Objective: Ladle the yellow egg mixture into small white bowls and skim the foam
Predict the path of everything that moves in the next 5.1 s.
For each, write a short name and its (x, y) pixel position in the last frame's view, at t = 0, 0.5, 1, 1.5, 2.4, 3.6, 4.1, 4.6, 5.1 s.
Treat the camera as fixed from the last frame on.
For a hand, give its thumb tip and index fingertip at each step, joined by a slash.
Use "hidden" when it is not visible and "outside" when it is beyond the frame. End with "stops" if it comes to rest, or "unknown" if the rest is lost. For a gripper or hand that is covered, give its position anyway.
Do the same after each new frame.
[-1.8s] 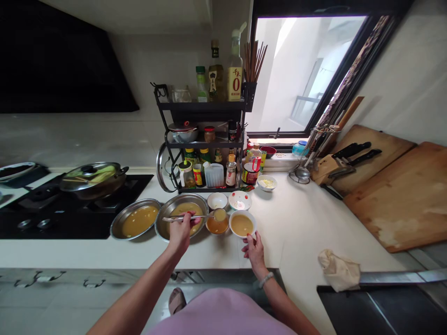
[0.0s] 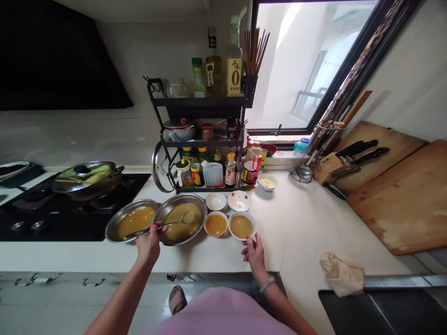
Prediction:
metal ladle: (166, 225) (180, 208) (201, 203) (166, 215) hidden (170, 210) (169, 226) (167, 219) (194, 202)
left hand: (157, 223)/(159, 222) (173, 206)/(175, 206) (200, 202)/(203, 203) (163, 214)/(167, 213) unknown

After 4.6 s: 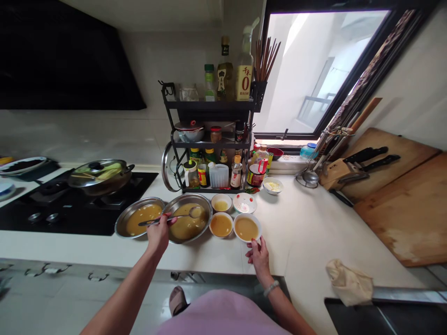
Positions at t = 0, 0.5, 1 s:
metal ladle: (175, 217) (201, 202) (203, 202)
left hand: (166, 215)/(169, 214) (193, 197)/(197, 197) (203, 204)/(206, 203)

